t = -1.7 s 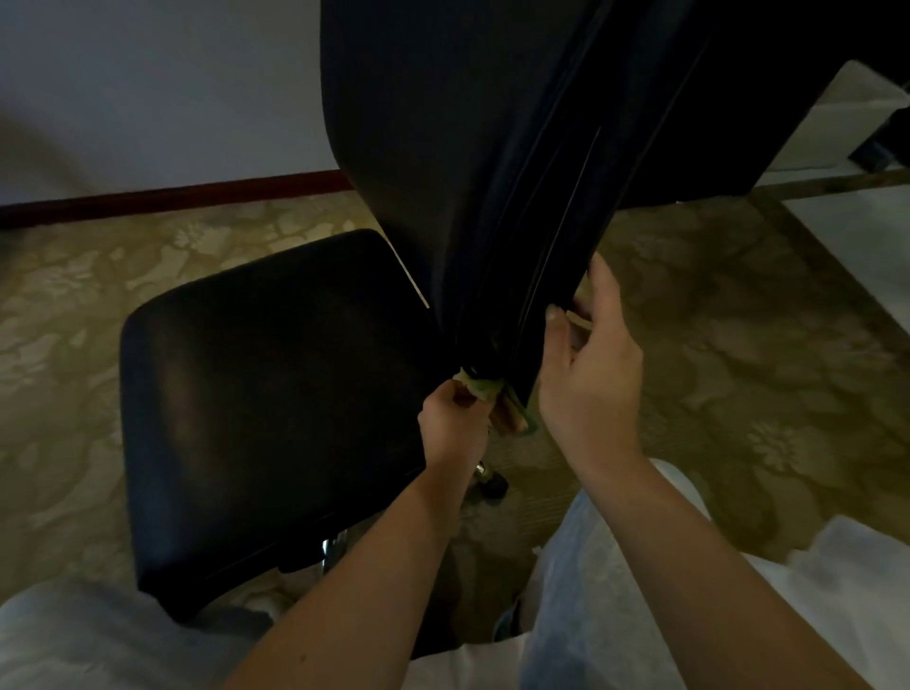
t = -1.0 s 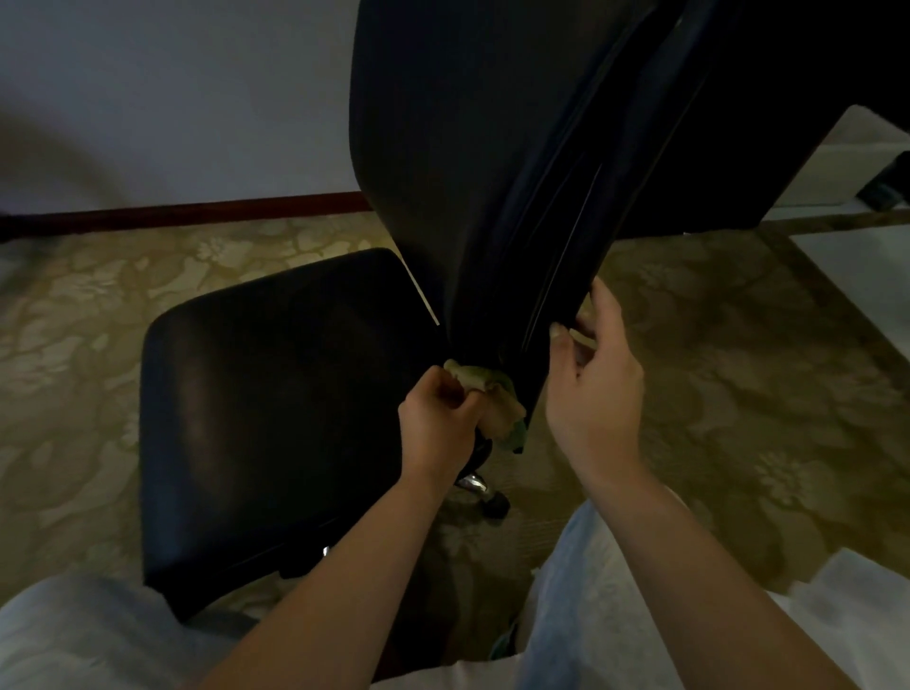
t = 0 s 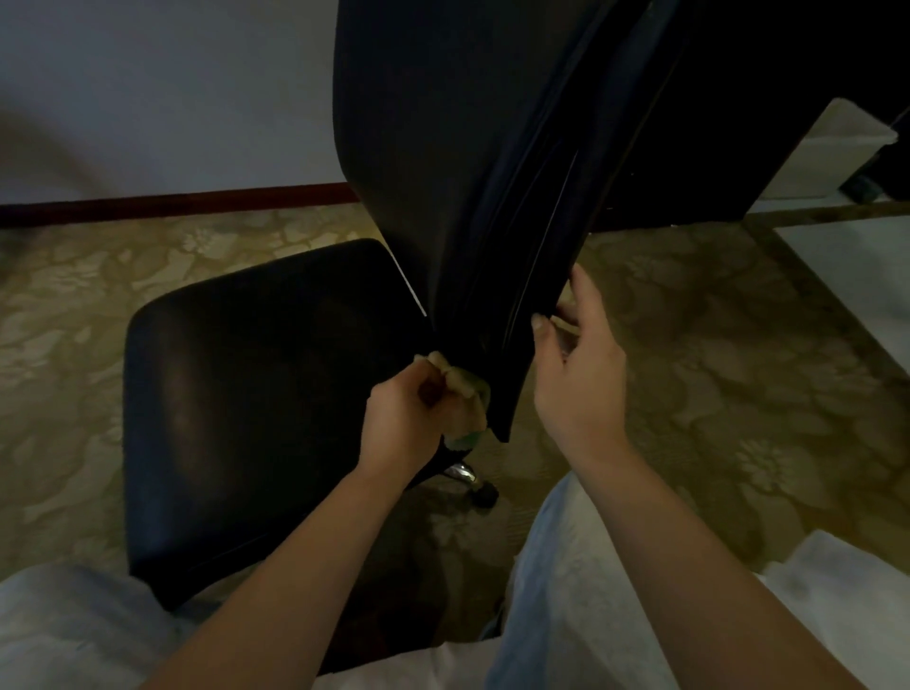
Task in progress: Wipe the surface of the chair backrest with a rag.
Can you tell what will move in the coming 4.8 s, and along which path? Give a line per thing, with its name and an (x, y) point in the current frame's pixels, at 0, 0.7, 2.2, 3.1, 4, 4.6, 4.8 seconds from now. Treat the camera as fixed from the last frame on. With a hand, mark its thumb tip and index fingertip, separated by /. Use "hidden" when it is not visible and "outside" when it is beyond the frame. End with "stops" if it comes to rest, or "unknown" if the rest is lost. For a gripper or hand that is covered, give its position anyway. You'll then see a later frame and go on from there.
olive-green cleaning rag: (461, 398) (546, 136) (485, 284) (504, 278) (497, 310) (500, 282) (498, 296)
left hand: (456, 392)/(457, 382) (535, 170)/(546, 130) (524, 301)/(523, 281) (528, 292)/(529, 264) (511, 317)/(524, 302) (528, 295)/(533, 266) (519, 308)/(529, 288)
right hand: (543, 315)/(567, 254) (614, 195)/(598, 162) (614, 212)/(593, 163) (572, 203)/(584, 178) (562, 233)/(600, 175) (567, 242)/(612, 176) (568, 236)/(608, 175)

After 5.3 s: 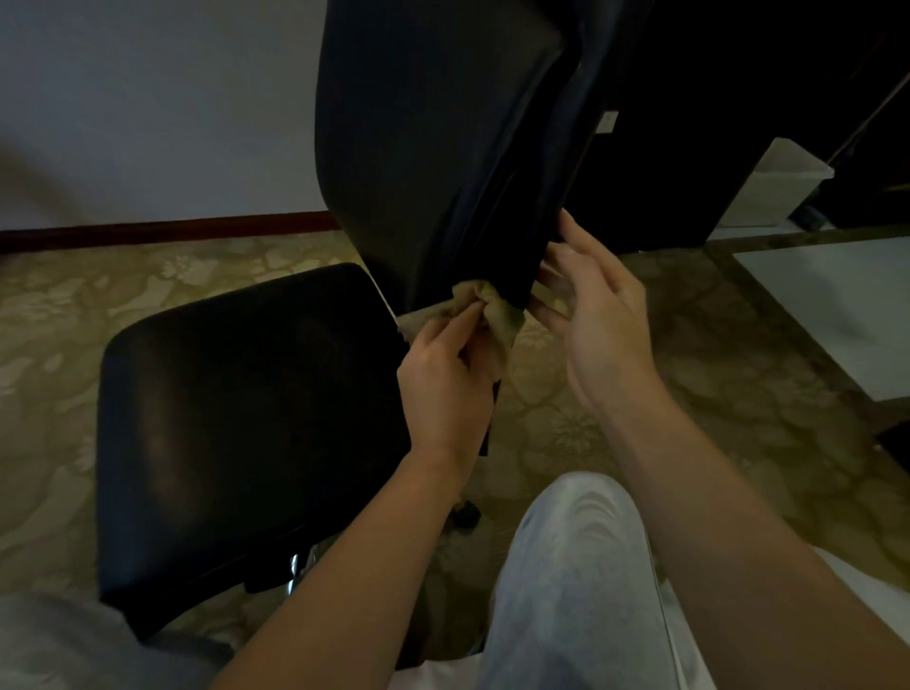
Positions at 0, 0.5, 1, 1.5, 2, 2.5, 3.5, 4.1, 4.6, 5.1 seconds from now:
olive-green cleaning rag: (472, 313) (468, 356) (481, 330) (470, 407) (481, 357) (448, 414) (463, 352) (444, 407) (458, 400) (451, 409)
left hand: (482, 331)/(477, 302) (477, 361)/(486, 345) (487, 337)/(494, 320) (465, 413)/(479, 402) (472, 368)/(488, 367) (447, 425)/(458, 414) (461, 363)/(463, 343) (439, 419)/(446, 402) (459, 408)/(474, 398) (456, 416)/(469, 412)
right hand: (563, 249)/(551, 209) (522, 258)/(544, 220) (522, 257)/(543, 230) (516, 278)/(539, 228) (518, 291)/(537, 250) (515, 294)/(540, 247) (517, 301)/(546, 244) (516, 311)/(546, 255) (504, 338)/(526, 294) (499, 344)/(522, 302)

